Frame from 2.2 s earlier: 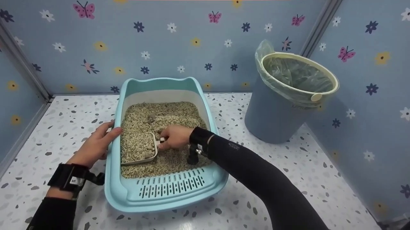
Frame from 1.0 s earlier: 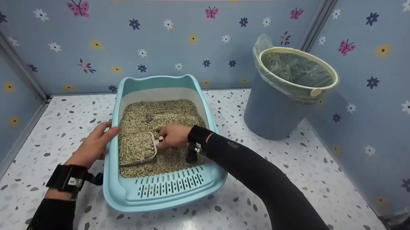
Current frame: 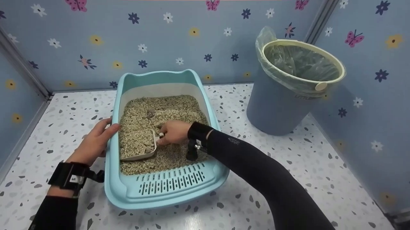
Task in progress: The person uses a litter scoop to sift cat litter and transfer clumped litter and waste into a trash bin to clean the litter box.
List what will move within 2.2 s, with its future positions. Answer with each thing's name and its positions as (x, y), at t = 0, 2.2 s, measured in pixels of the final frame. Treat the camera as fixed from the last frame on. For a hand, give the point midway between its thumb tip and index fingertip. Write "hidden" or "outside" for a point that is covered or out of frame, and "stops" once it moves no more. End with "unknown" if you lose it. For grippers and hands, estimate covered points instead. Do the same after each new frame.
white slotted litter scoop: (140, 144) (166, 123)
right hand: (157, 139) (178, 132)

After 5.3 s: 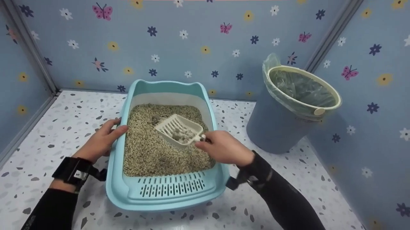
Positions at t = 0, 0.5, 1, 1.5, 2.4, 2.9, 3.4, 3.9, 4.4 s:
white slotted litter scoop: hidden hidden (184, 141) (184, 133) (234, 84) (291, 67) (294, 77) (293, 75) (268, 69)

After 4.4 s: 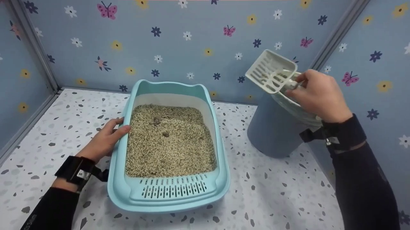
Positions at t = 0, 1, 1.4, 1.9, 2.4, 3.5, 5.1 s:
white slotted litter scoop: (272, 72) (188, 132) (181, 132) (173, 127) (160, 118) (153, 115) (159, 107)
right hand: (283, 88) (198, 119) (191, 115) (183, 116) (170, 118) (163, 119) (166, 116)

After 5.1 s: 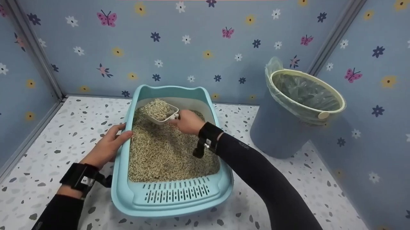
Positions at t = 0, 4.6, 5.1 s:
white slotted litter scoop: (160, 111) (187, 136) (187, 129)
right hand: (168, 120) (193, 138) (194, 136)

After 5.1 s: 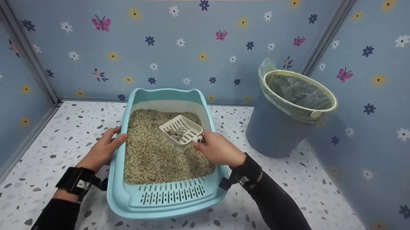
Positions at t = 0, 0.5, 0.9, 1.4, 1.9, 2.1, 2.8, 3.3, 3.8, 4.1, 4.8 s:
white slotted litter scoop: (182, 131) (188, 124) (200, 114) (234, 83) (282, 71) (287, 76) (286, 85) (282, 87) (294, 75) (265, 70) (192, 124)
right hand: (190, 138) (194, 130) (209, 123) (243, 96) (286, 84) (293, 88) (295, 96) (296, 92) (305, 90) (276, 85) (207, 112)

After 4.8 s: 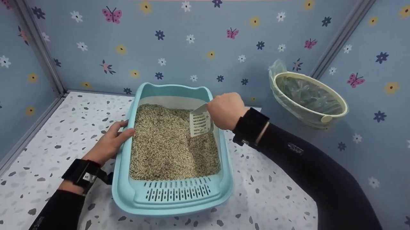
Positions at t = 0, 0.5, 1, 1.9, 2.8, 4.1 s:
white slotted litter scoop: (201, 122) (204, 126) (206, 130) (172, 118) (159, 118) (166, 107)
right hand: (216, 111) (198, 111) (196, 106) (183, 108) (164, 114) (175, 112)

